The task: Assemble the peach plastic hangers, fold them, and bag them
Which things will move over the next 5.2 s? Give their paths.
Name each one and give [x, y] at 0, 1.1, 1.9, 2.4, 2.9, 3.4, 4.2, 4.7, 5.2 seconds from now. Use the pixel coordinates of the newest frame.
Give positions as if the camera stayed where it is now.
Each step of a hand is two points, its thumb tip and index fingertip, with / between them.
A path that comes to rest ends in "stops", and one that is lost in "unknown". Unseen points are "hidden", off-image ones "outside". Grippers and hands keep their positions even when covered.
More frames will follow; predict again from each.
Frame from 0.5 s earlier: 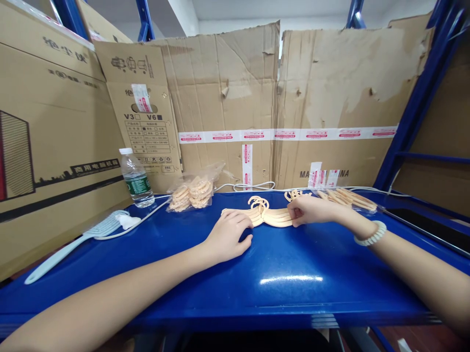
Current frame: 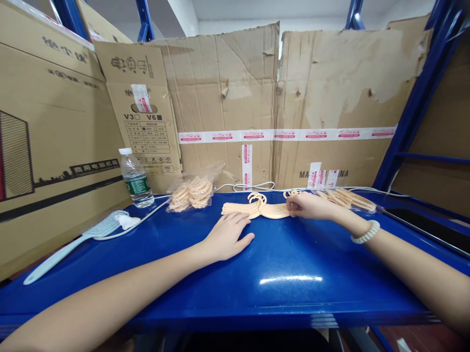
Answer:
left hand: [254, 235]/[253, 223] [256, 235]/[253, 220] [256, 235]/[252, 220] [255, 234]/[253, 220] [254, 232]/[251, 218] [252, 229]/[251, 218] [242, 227]/[252, 225] [238, 220]/[245, 221] [239, 214]/[236, 217]
right hand: [294, 214]/[292, 213] [305, 202]/[294, 195] [309, 199]/[296, 198] [282, 219]/[281, 222] [283, 212]/[281, 215] [283, 214]/[280, 216] [280, 219]/[276, 221] [280, 219]/[276, 222] [301, 191]/[303, 194]

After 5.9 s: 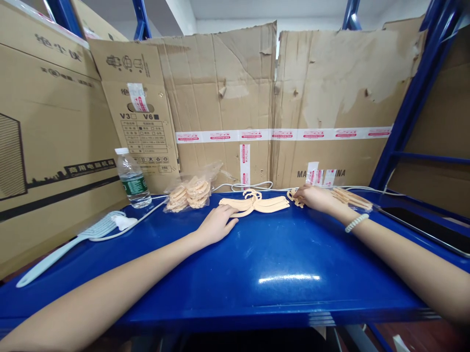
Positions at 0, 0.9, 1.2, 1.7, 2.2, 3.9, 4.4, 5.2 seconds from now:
peach plastic hanger body: [253, 207] [252, 203] [252, 200] [250, 201] [250, 202] [249, 200] [242, 195] [251, 216]
peach hanger end piece: hidden [296, 185] [291, 186] [281, 188] [299, 190] [295, 191] [296, 185] [306, 209]
left hand: [237, 219]/[241, 213] [236, 214]/[242, 213] [234, 212]/[240, 210] [232, 212]/[237, 211] [230, 212]/[237, 210] [232, 212]/[237, 211] [234, 212]/[238, 207] [227, 218]/[230, 222]

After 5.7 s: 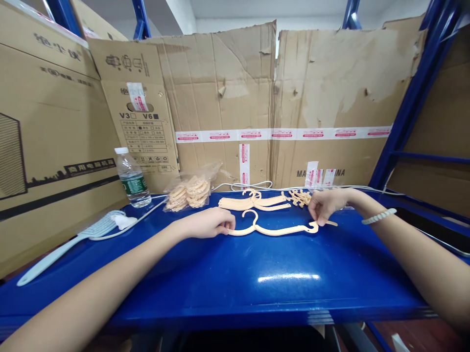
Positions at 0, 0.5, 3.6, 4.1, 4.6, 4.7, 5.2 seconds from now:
peach plastic hanger body: [255, 227] [253, 223] [249, 219] stops
peach hanger end piece: [319, 225] [314, 223] hidden hidden [306, 218] stops
left hand: [228, 231]/[230, 235] [218, 225]/[219, 229] unknown
right hand: [322, 230]/[318, 224] [315, 227]/[317, 220] [279, 207]/[274, 211] [279, 206]/[273, 209] [301, 184]/[297, 186] [303, 186]/[299, 187] [292, 199]/[295, 201]

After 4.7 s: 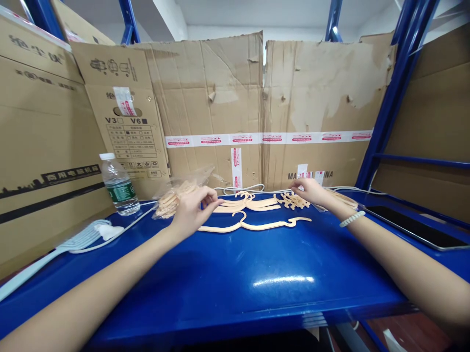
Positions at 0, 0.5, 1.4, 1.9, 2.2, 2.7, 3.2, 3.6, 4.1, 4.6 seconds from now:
peach plastic hanger body: [245, 205] [245, 206] [246, 206] [246, 206] [246, 206] [246, 213] [243, 209] [240, 204] [237, 200] [237, 198]
peach hanger end piece: hidden hidden [285, 197] [286, 191] [282, 182] [277, 184] [289, 188] [284, 192] [282, 193] [280, 194]
left hand: [220, 200]/[214, 203] [215, 206]/[218, 203] [218, 214]/[224, 212] [216, 216]/[219, 217] [216, 215]/[216, 214] [214, 217]/[217, 214] [210, 214]/[215, 211] [210, 211]/[213, 208] stops
right hand: [294, 188]/[290, 189] [284, 201]/[287, 203] [286, 202]/[292, 206] [293, 191]/[291, 192] [287, 189]/[288, 194] [278, 198]/[280, 196] [280, 203]/[280, 200] [278, 205]/[280, 203] [274, 207]/[277, 204] [273, 207]/[276, 204]

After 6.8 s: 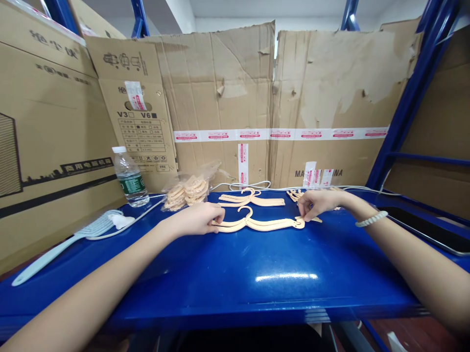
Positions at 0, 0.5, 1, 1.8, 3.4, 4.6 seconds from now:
left hand: [217, 230]/[218, 228] [218, 229]/[221, 226] [221, 226]/[223, 224] [225, 221]/[226, 217] unknown
right hand: [305, 224]/[303, 218] [298, 229]/[293, 222] [298, 227]/[295, 222] [294, 193]/[296, 195] [278, 210]/[271, 208] [301, 195]/[298, 197]

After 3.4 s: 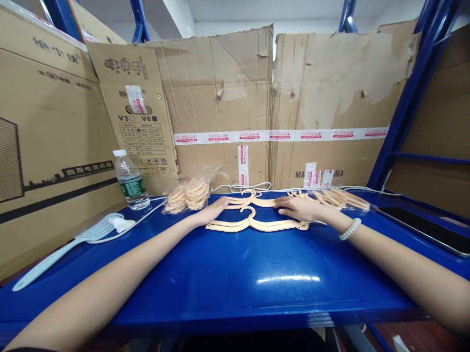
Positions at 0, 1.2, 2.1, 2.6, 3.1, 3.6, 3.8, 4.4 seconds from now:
peach plastic hanger body: [251, 202] [252, 203] [252, 203] [252, 203] [254, 197] [250, 189] stops
peach hanger end piece: hidden hidden hidden [298, 188] [291, 182] [284, 180] [286, 179] [294, 184]
right hand: [278, 211]/[271, 210] [302, 196]/[299, 198] [303, 203]/[296, 208] [295, 191]/[295, 191] [295, 177]/[295, 179] [290, 184]/[290, 183] [286, 193]/[288, 189] [286, 193]/[286, 194]

